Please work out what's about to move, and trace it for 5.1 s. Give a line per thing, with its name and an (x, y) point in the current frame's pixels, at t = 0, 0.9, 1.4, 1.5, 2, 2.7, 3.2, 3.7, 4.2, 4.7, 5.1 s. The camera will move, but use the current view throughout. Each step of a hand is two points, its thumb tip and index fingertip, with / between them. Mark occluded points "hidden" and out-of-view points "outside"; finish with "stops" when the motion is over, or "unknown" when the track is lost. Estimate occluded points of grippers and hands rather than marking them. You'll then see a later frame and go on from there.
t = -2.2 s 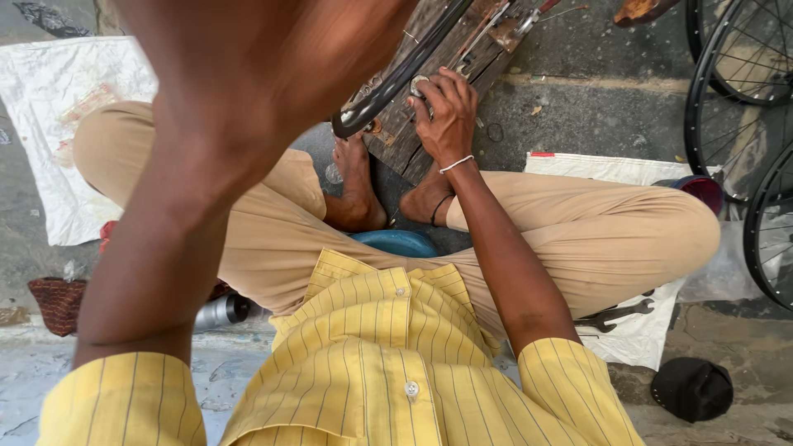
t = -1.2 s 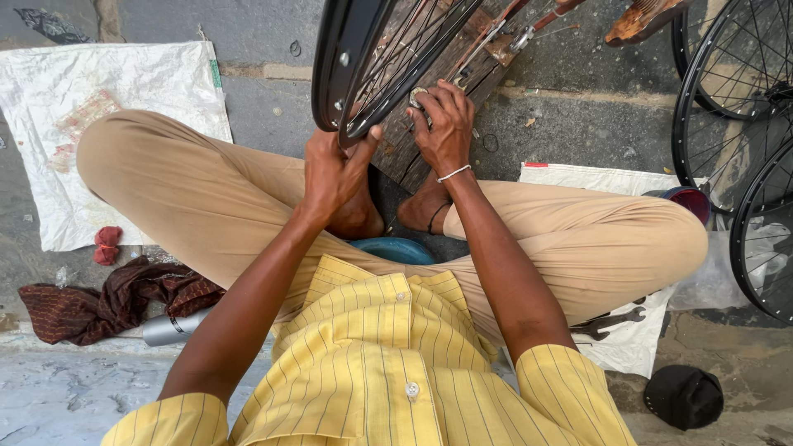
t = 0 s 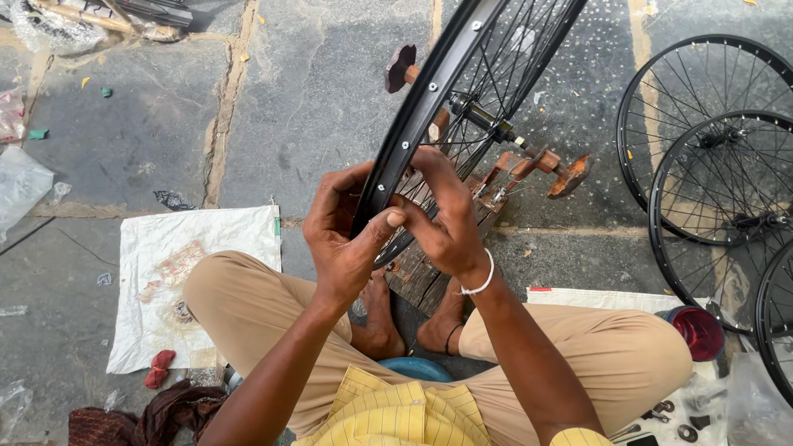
black spoked bicycle wheel: (461, 109) (464, 117) (435, 159) (430, 165) (384, 200) (325, 195) (322, 194) (321, 193) (325, 194) (345, 195) (344, 196)
round metal spoke key: hidden hidden (494, 106) (502, 130) hidden hidden hidden hidden hidden hidden hidden
right hand: (393, 200)/(395, 170) (397, 204)/(406, 178) (480, 133)/(491, 123) (484, 160)/(490, 157) (420, 221)/(436, 245) (419, 222)/(428, 244) stops

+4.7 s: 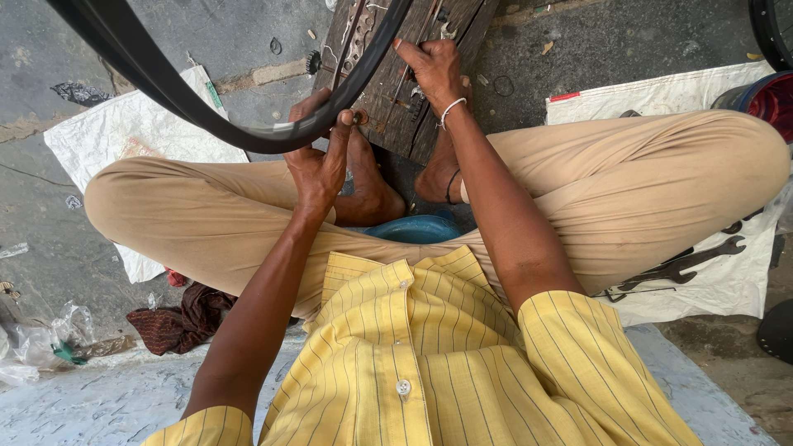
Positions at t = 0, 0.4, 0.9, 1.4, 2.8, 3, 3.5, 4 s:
black spoked bicycle wheel: (248, 52) (249, 54) (232, 55) (266, 53) (237, 51) (253, 51) (246, 60) (235, 69)
left hand: (350, 115)/(328, 91) (349, 117)/(330, 94) (218, 140)/(202, 142) (160, 19)/(110, 4) (182, 101)/(139, 86) (203, 64)/(148, 36) (336, 139)/(311, 117) (267, 177)/(233, 155)
right hand: (398, 44)/(420, 75) (398, 44)/(421, 75) (396, 47)/(423, 77) (402, 48)/(428, 79) (402, 44)/(427, 74) (401, 44)/(427, 76) (402, 46)/(430, 75) (396, 74)/(419, 86)

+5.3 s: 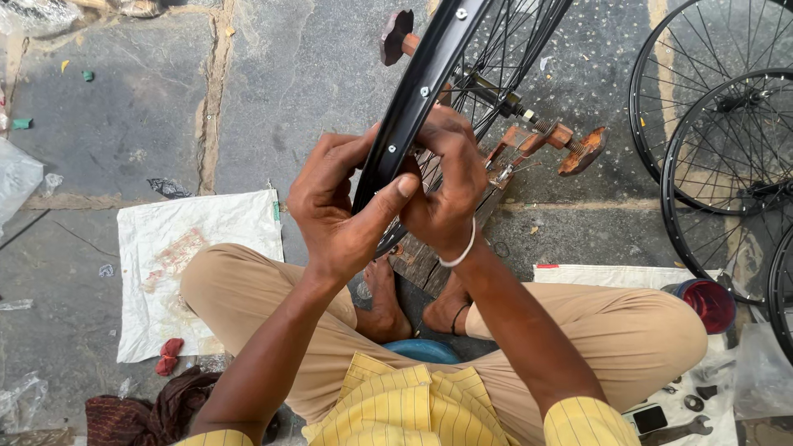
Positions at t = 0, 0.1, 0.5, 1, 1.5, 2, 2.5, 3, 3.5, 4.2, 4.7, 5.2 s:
black spoked bicycle wheel: (465, 84) (464, 84) (472, 83) (428, 153) (397, 182) (377, 197) (368, 203) (369, 201) (373, 197) (401, 187) (369, 193) (377, 182)
left hand: (410, 177)/(382, 125) (411, 171)/(384, 113) (425, 145)/(411, 92) (361, 114)/(366, 103) (344, 215)/(348, 218) (381, 237)/(380, 236) (383, 236)/(381, 237) (395, 235)/(385, 224) (397, 234)/(384, 218) (354, 168)/(341, 167) (393, 232)/(381, 218) (381, 240)/(367, 220)
right hand: (395, 158)/(413, 127) (402, 158)/(417, 124) (408, 147)/(425, 111) (544, 88)/(557, 84) (430, 221)/(436, 210) (424, 220)/(428, 212) (422, 221)/(426, 213) stops

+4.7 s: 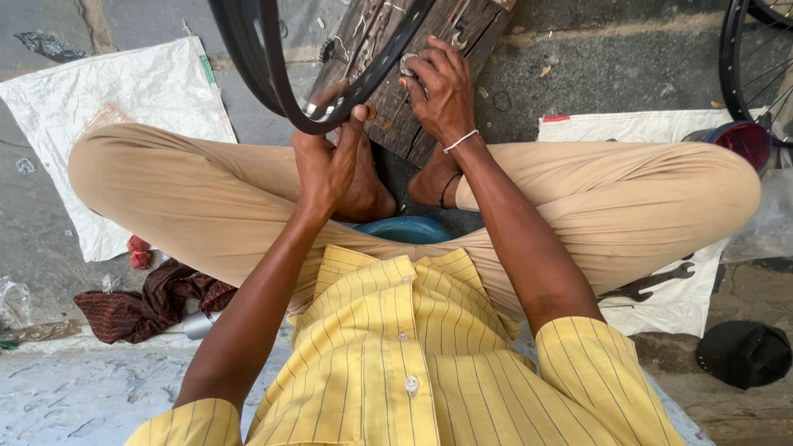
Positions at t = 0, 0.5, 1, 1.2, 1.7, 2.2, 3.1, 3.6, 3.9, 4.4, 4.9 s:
black spoked bicycle wheel: (320, 50) (327, 35) outside outside outside outside (323, 12) (322, 25) (328, 27) (357, 13) outside
round metal spoke key: (409, 66) (410, 69) (331, 109) hidden hidden hidden hidden hidden (678, 190) (569, 147) outside
left hand: (361, 111)/(343, 89) (344, 126)/(320, 96) (345, 138)/(242, 44) (346, 111)/(275, 19) (354, 70)/outside outside (308, 57)/(319, 68) (318, 67)/(327, 77) (323, 68)/(332, 79) (312, 77)/(312, 79) (522, 161)/(513, 184)
right hand: (405, 81)/(410, 67) (397, 82)/(409, 69) (331, 106)/(310, 60) (332, 82)/(291, 9) (341, 20)/outside outside (572, 264)/(576, 270) (585, 256)/(586, 265) (656, 201)/(665, 203) (547, 160)/(568, 154) outside

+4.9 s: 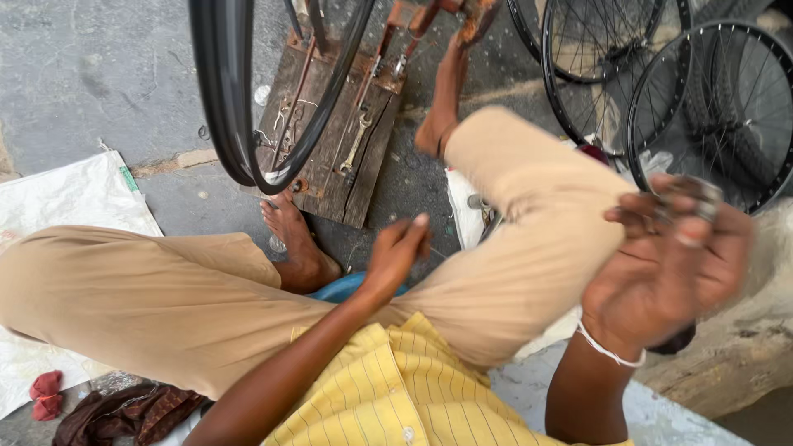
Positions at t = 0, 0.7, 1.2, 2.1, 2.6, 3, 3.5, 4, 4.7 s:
black spoked bicycle wheel: (279, 74) (279, 74) (279, 74) (279, 74) (279, 74) (248, 100) (204, 137) stops
round metal spoke key: (691, 198) (583, 249) (444, 221) (431, 185) (600, 4) (422, 127) (332, 189) (317, 172) (321, 174)
left hand: (418, 222)/(420, 243) (408, 140)/(425, 143) (402, 143)/(412, 141) (407, 169)/(412, 174) (350, 238)/(362, 246) (274, 251)/(285, 254) (270, 258)/(280, 261) (284, 257)/(293, 264) (292, 261)/(299, 268)
right hand: (687, 224)/(679, 219) (566, 272)/(575, 247) (425, 250)/(461, 220) (432, 217)/(450, 190) (644, 3)/(591, 21) unknown

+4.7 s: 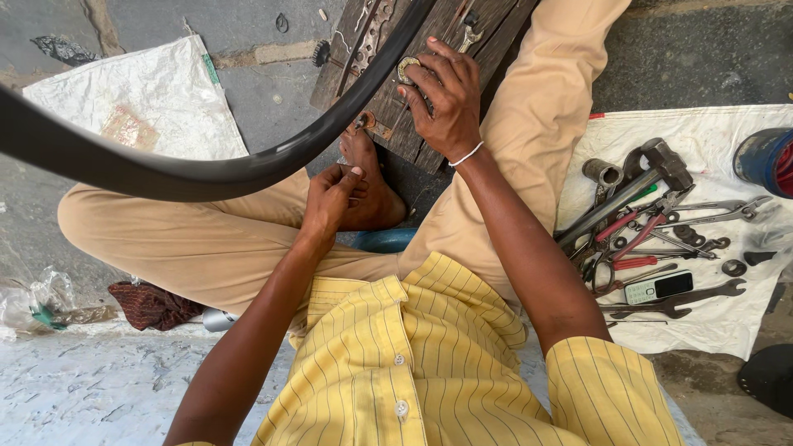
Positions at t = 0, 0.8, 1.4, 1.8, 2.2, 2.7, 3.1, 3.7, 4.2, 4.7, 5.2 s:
black spoked bicycle wheel: (211, 81) (220, 77) (228, 81) (257, 70) (238, 67) (225, 91) (221, 87) (233, 92) (216, 95) (201, 94) hidden
round metal spoke key: (409, 71) (412, 71) (410, 70) (414, 63) (415, 71) (412, 72) (411, 70) (411, 69) (409, 68) (384, 94) (250, 186)
left hand: (357, 170)/(364, 178) (355, 157)/(317, 122) (312, 156)/(300, 143) (111, 172)/(97, 183) (36, 173)/outside (256, 144)/(218, 134) (340, 149)/(316, 120) (54, 149)/(7, 140) (348, 140)/(327, 111) (306, 179)/(250, 139) (265, 197)/(120, 80)
right hand: (402, 85)/(408, 73) (405, 84)/(411, 72) (407, 84)/(413, 71) (410, 84)/(416, 71) (408, 84)/(415, 71) (406, 85)/(414, 73) (404, 86)/(410, 73) (404, 84)/(410, 71) (405, 84)/(410, 72) (381, 119)/(391, 90) (246, 172)/(134, 82)

